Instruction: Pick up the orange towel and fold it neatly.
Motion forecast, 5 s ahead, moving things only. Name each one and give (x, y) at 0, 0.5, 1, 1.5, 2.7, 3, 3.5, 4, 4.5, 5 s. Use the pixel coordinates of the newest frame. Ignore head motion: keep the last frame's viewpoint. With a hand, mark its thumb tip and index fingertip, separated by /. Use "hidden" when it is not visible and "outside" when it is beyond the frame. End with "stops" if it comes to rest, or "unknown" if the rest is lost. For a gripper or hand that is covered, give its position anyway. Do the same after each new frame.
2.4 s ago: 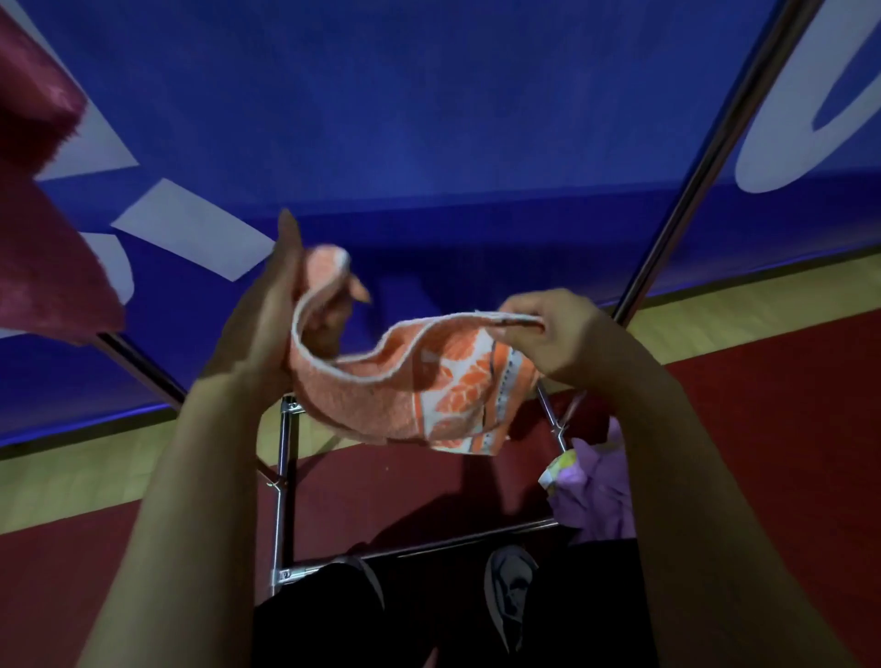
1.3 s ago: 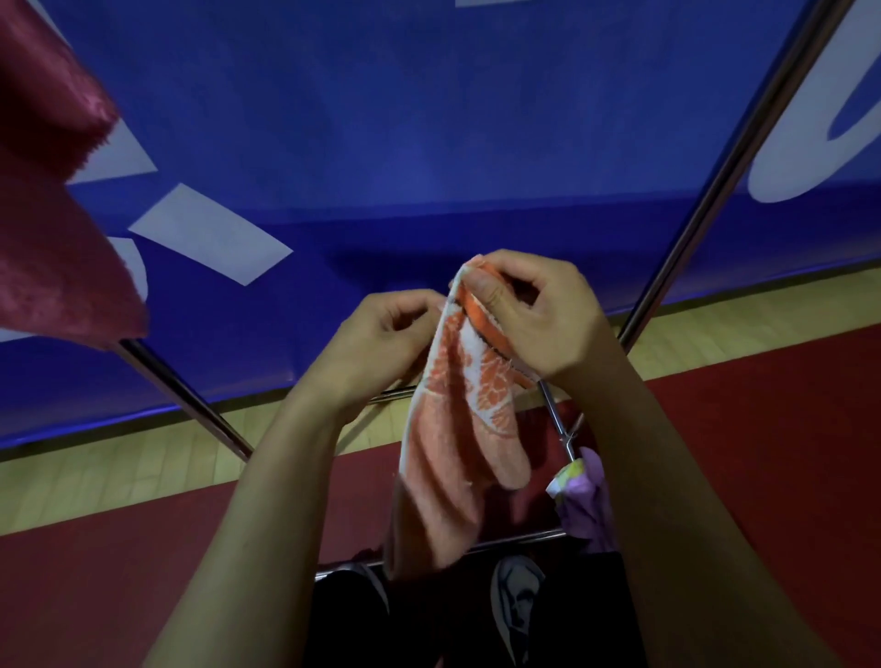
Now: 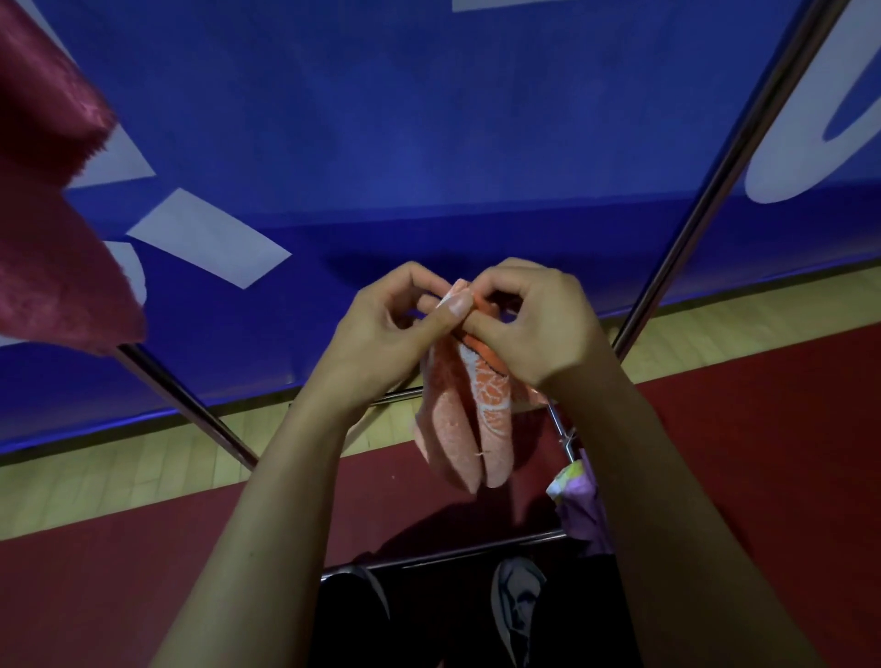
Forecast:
orange patterned towel: (465, 406) (439, 405) (452, 390) (409, 395) (474, 410) (476, 406) (460, 393) (458, 410) (485, 406) (477, 403)
left hand: (471, 293)/(460, 306) (457, 324)/(456, 307) (427, 288)/(425, 301) (293, 240)/(306, 257) (493, 326)/(497, 308) (466, 299)/(487, 298) (461, 291)/(485, 299) (456, 292)/(474, 307) (471, 308)/(494, 326) (469, 307)/(495, 297)
right hand: (449, 301)/(458, 308) (444, 304)/(462, 278) (435, 363)/(449, 349) (516, 386)/(516, 385) (517, 303)/(486, 299) (488, 327)/(480, 317) (481, 304)/(482, 316) (468, 328)/(467, 344) (486, 310)/(485, 311) (481, 301)/(494, 307)

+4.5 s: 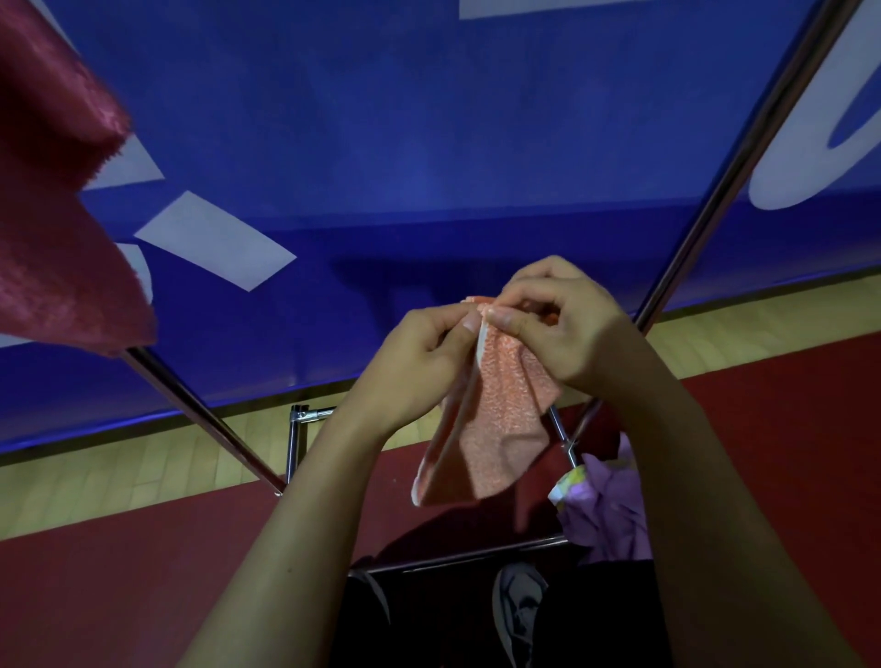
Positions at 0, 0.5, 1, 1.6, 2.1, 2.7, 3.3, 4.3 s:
orange patterned towel: (489, 410) (481, 407) (486, 413) (479, 402) (493, 417) (447, 388) (432, 368) (422, 379)
left hand: (476, 313)/(498, 330) (474, 312)/(499, 301) (475, 314)/(504, 307) (481, 319)/(475, 292) (480, 338)/(490, 295) (434, 309)/(446, 298) (415, 295)/(427, 284) (419, 317)/(434, 306)
right hand: (491, 315)/(490, 315) (486, 305)/(499, 312) (482, 303)/(498, 295) (486, 307)/(478, 314) (482, 308)/(491, 298) (497, 367)/(511, 357) (504, 325)/(500, 351) (494, 382)/(489, 400)

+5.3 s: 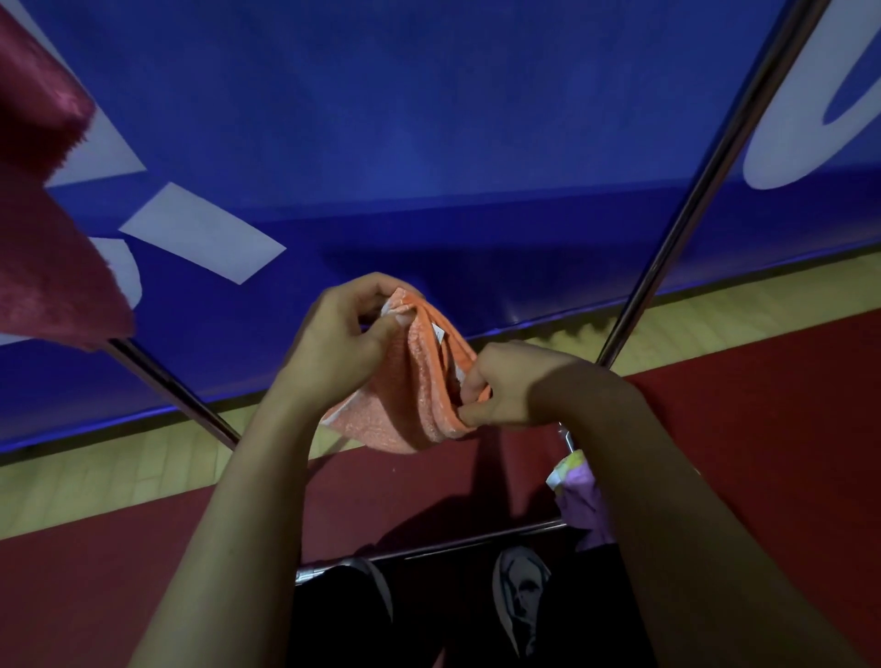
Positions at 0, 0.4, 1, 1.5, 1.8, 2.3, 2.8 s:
orange patterned towel: (410, 377) (405, 384) (395, 378) (459, 364) (466, 346) (471, 346) (475, 330)
left hand: (407, 310)/(420, 304) (376, 290)/(383, 281) (346, 284)/(355, 283) (388, 257)/(383, 278) (391, 241)/(388, 266) (394, 254)/(393, 268) (379, 245)/(401, 265)
right hand: (464, 413)/(474, 418) (469, 344)/(473, 356) (443, 371)/(474, 364) (517, 269)/(530, 278) (517, 266)/(526, 217) (540, 259)/(524, 264) (556, 233)/(527, 247)

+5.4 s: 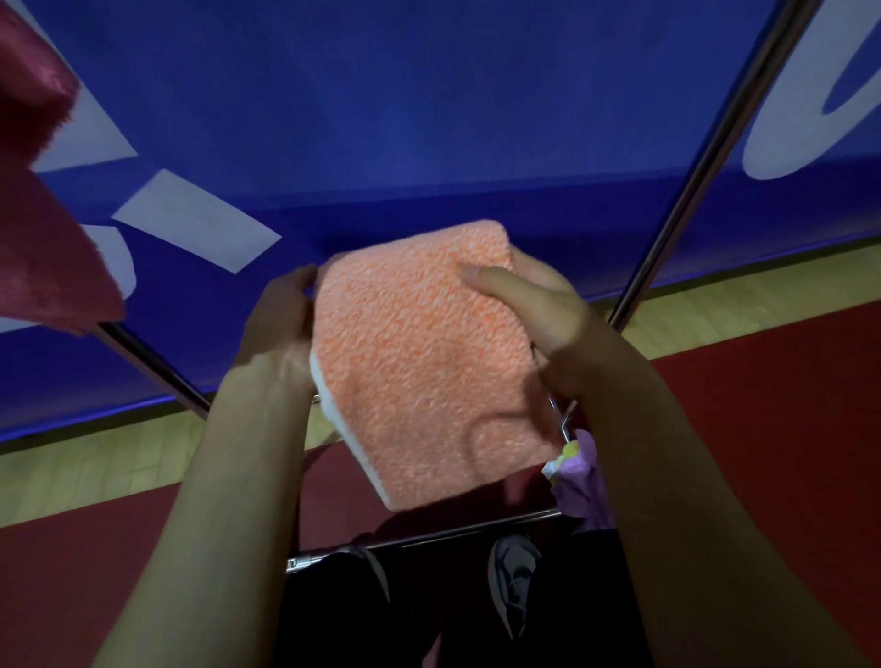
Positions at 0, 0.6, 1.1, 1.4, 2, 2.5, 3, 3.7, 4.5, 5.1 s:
orange patterned towel: (424, 361) (456, 331) (469, 342) (444, 361) (455, 401) (404, 329) (442, 311) (434, 295) (462, 319) (499, 339)
left hand: (327, 240)/(350, 265) (389, 269)/(394, 243) (424, 309)/(423, 285) (411, 326)/(400, 321) (473, 355)/(465, 332) (395, 270)/(392, 254) (397, 282)/(407, 262) (389, 270)/(401, 218) (415, 275)/(409, 240) (439, 318)/(430, 311)
right hand: (459, 275)/(449, 260) (486, 271)/(516, 243) (492, 282)/(482, 258) (481, 335)/(472, 302) (427, 307)/(439, 268) (491, 280)/(504, 316) (518, 225)/(495, 234) (492, 233)/(481, 249) (516, 215)/(516, 249) (559, 219)/(545, 262)

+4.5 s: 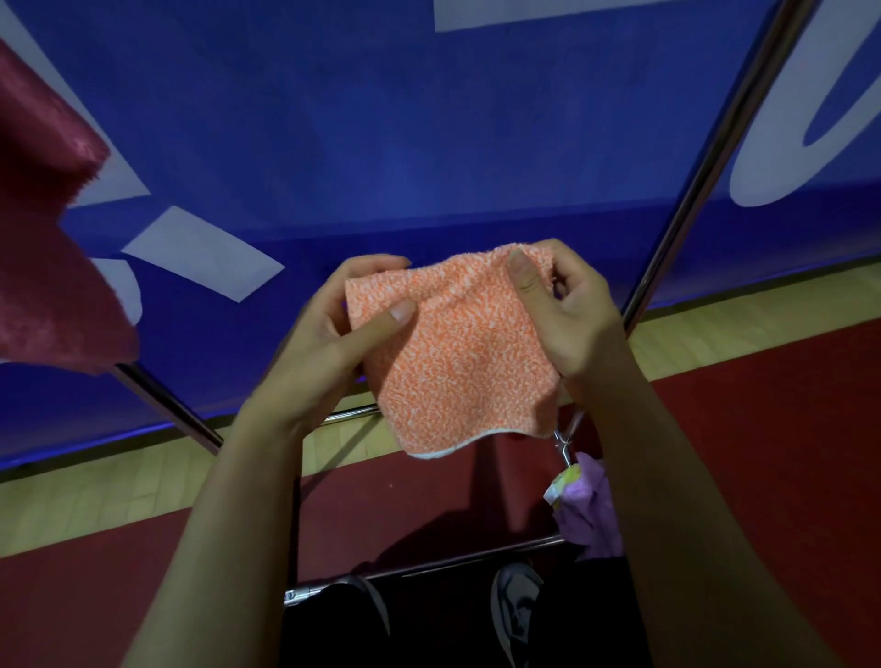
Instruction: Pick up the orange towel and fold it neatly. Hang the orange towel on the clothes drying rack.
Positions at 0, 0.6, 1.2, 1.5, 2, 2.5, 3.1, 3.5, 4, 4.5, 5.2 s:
orange patterned towel: (460, 350) (497, 369) (507, 379) (497, 380) (448, 551) hidden hidden outside outside outside outside
left hand: (414, 309)/(408, 275) (438, 350)/(429, 343) (467, 370)/(426, 387) (443, 322)/(407, 353) (445, 281)/(398, 376) unknown
right hand: (510, 252)/(511, 282) (552, 253)/(540, 293) (559, 250)/(555, 296) (563, 245)/(565, 289) (482, 280)/(452, 331) unknown

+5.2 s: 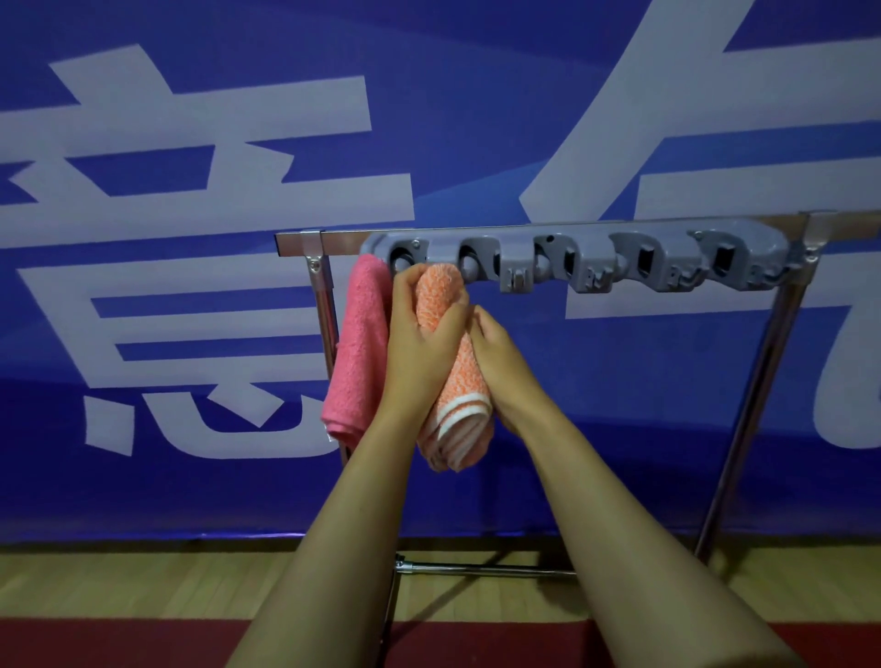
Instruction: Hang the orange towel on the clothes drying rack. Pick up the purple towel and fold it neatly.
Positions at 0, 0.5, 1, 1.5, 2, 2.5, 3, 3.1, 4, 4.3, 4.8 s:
purple towel: outside outside outside outside outside outside outside outside (758, 658) (665, 601) (571, 524)
left hand: (464, 297)/(440, 268) (458, 305)/(439, 277) (469, 297)/(432, 265) (511, 483)/(450, 441) (554, 560)/(564, 558) (629, 631)/(651, 650) outside outside (626, 611)/(630, 608) (619, 581)/(609, 566) (537, 502)/(552, 508)
right hand: (456, 306)/(441, 328) (463, 325)/(430, 338) (433, 412)/(433, 388) (480, 545)/(473, 511) (571, 582)/(565, 587) outside outside outside (697, 591)/(680, 584) (580, 493)/(572, 495) (538, 541)/(556, 506)

